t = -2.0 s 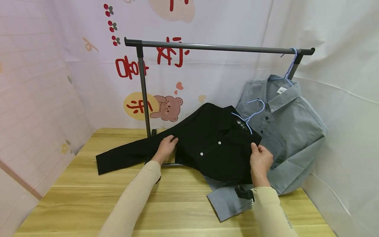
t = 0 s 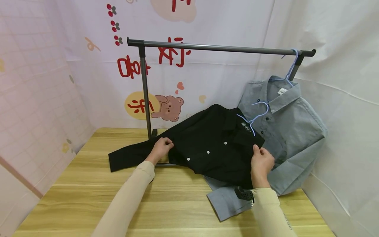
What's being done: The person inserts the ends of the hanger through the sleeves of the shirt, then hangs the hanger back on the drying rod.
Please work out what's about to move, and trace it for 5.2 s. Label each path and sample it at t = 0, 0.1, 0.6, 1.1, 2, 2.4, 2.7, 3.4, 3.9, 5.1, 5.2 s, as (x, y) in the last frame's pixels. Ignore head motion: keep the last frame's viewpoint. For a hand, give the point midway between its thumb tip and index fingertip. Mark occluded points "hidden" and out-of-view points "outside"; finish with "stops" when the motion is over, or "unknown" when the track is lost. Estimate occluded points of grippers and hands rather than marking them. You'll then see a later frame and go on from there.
black shirt on a blue hanger: (211, 147) (210, 147) (205, 142) (199, 152) (204, 153) (202, 150) (201, 151) (201, 147) (200, 150) (198, 154) (198, 153)
left hand: (172, 145) (171, 141) (162, 124) (155, 123) (163, 160) (147, 138) (183, 166) (177, 137) (175, 179) (107, 150) (100, 151)
right hand: (258, 151) (258, 152) (260, 152) (260, 152) (259, 153) (258, 151) (256, 151) (250, 148) (250, 149) (251, 160) (251, 160)

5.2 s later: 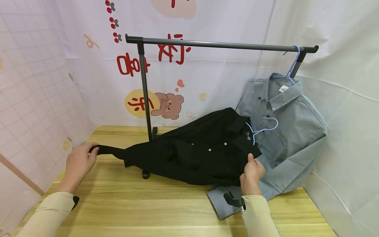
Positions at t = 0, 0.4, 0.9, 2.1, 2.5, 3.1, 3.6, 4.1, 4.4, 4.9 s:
black shirt on a blue hanger: (197, 151) (196, 157) (197, 157) (191, 160) (192, 159) (190, 156) (191, 159) (192, 160) (195, 160) (199, 159)
left hand: (99, 149) (103, 157) (137, 148) (113, 140) (117, 175) (108, 140) (112, 165) (143, 147) (143, 142) unknown
right hand: (251, 158) (252, 157) (253, 157) (259, 154) (259, 155) (259, 155) (260, 154) (261, 154) (267, 153) (272, 150)

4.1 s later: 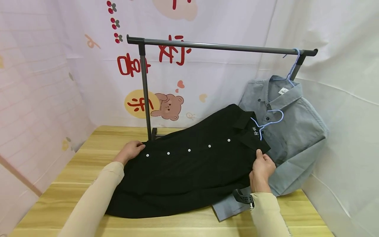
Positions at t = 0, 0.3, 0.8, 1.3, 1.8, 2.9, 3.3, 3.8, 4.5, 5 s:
right hand: (261, 156) (266, 155) (272, 152) (269, 152) (268, 153) (267, 152) (266, 152) (264, 151) (261, 146) (253, 134)

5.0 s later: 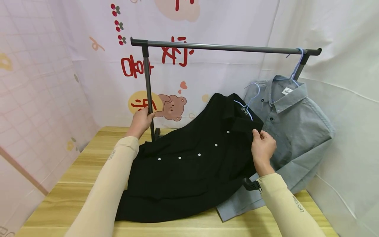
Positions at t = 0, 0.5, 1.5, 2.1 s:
black shirt on a blue hanger: (199, 160) (197, 156) (189, 143) (181, 139)
right hand: (256, 134) (250, 121) (225, 93) (205, 81)

